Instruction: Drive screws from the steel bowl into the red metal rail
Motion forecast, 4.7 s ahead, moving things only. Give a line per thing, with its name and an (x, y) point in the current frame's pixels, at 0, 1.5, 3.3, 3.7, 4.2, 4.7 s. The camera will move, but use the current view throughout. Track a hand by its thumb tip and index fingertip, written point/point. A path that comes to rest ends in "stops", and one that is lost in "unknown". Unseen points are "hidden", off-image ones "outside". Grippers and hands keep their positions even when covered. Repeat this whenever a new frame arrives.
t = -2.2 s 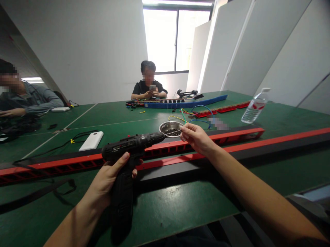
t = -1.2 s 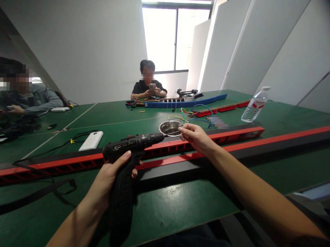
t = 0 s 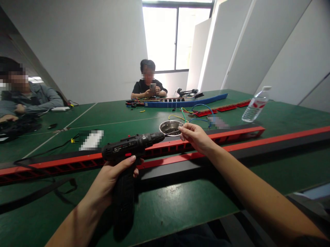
black cordless drill: (126, 158) (115, 119) hidden (116, 130) (134, 143) (143, 146)
small dark screw: (178, 130) (143, 167) (154, 157) hidden hidden hidden
left hand: (137, 158)/(138, 160) (57, 83)/(81, 117) unknown
right hand: (180, 128)/(184, 133) (151, 179)/(146, 151) (156, 160)/(153, 159) (175, 123)/(177, 127) (200, 138)/(201, 140) (204, 169)/(209, 155)

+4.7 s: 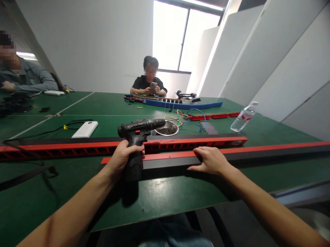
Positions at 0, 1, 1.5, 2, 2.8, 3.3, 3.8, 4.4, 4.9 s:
black cordless drill: (136, 141) (130, 142) (131, 141) (132, 142) (135, 145) stops
long black rail with flat red top: (214, 157) (194, 159) stops
left hand: (145, 147)/(144, 146) (136, 147)/(138, 146) (138, 149)/(139, 147) (139, 149)/(139, 148) (143, 153)/(142, 150) (145, 154)/(145, 152) stops
right hand: (189, 169)/(195, 157) (167, 135)/(162, 132) (165, 128)/(166, 128) (163, 124)/(166, 128) (184, 123)/(183, 128) (184, 124)/(182, 130) (183, 125)/(181, 132) stops

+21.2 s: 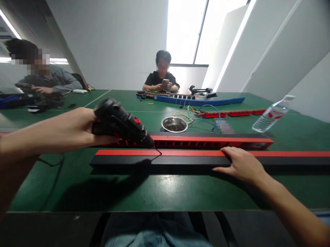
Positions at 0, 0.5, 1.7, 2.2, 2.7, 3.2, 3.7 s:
black cordless drill: (120, 123) (137, 132) stops
long black rail with flat red top: (209, 160) (193, 160) (178, 155) stops
left hand: (111, 131)/(112, 118) (143, 140)/(144, 139) (144, 139)/(144, 141) stops
right hand: (214, 167)/(220, 153) (188, 169)/(200, 157) (176, 120)/(178, 122) (174, 129)/(176, 127) (175, 130)/(177, 129) (174, 128)/(175, 127) (178, 120)/(179, 121)

